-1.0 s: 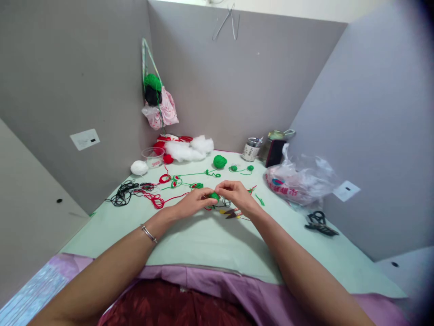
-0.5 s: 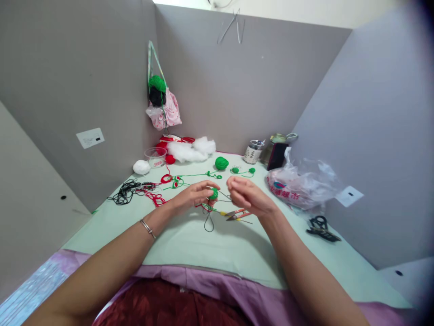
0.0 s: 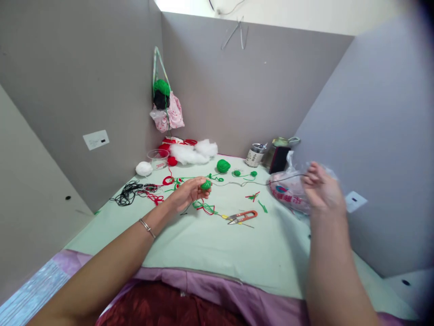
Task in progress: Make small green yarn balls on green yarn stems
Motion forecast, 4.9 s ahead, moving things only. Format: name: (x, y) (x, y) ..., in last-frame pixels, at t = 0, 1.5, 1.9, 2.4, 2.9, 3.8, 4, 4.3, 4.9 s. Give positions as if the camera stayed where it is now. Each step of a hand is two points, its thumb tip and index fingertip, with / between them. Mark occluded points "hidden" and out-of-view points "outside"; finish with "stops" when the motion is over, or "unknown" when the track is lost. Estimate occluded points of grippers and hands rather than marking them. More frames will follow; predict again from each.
small green crocheted ball: (206, 186) (216, 195) (216, 193) (216, 196) (210, 182) stops
black yarn strand with needle: (268, 183) (223, 204) (229, 202) (228, 206) (218, 201) stops
left hand: (206, 181)/(210, 185) (214, 199)/(220, 192) (216, 198)/(217, 190) (219, 202)/(214, 193) (212, 188)/(211, 177) (213, 189)/(207, 182) (213, 189)/(206, 182) (214, 190)/(206, 184) (214, 190)/(210, 182)
right hand: (318, 166)/(315, 168) (222, 191)/(220, 200) (228, 189)/(223, 196) (223, 190)/(220, 197) (226, 191)/(218, 185) (219, 195)/(217, 200) stops

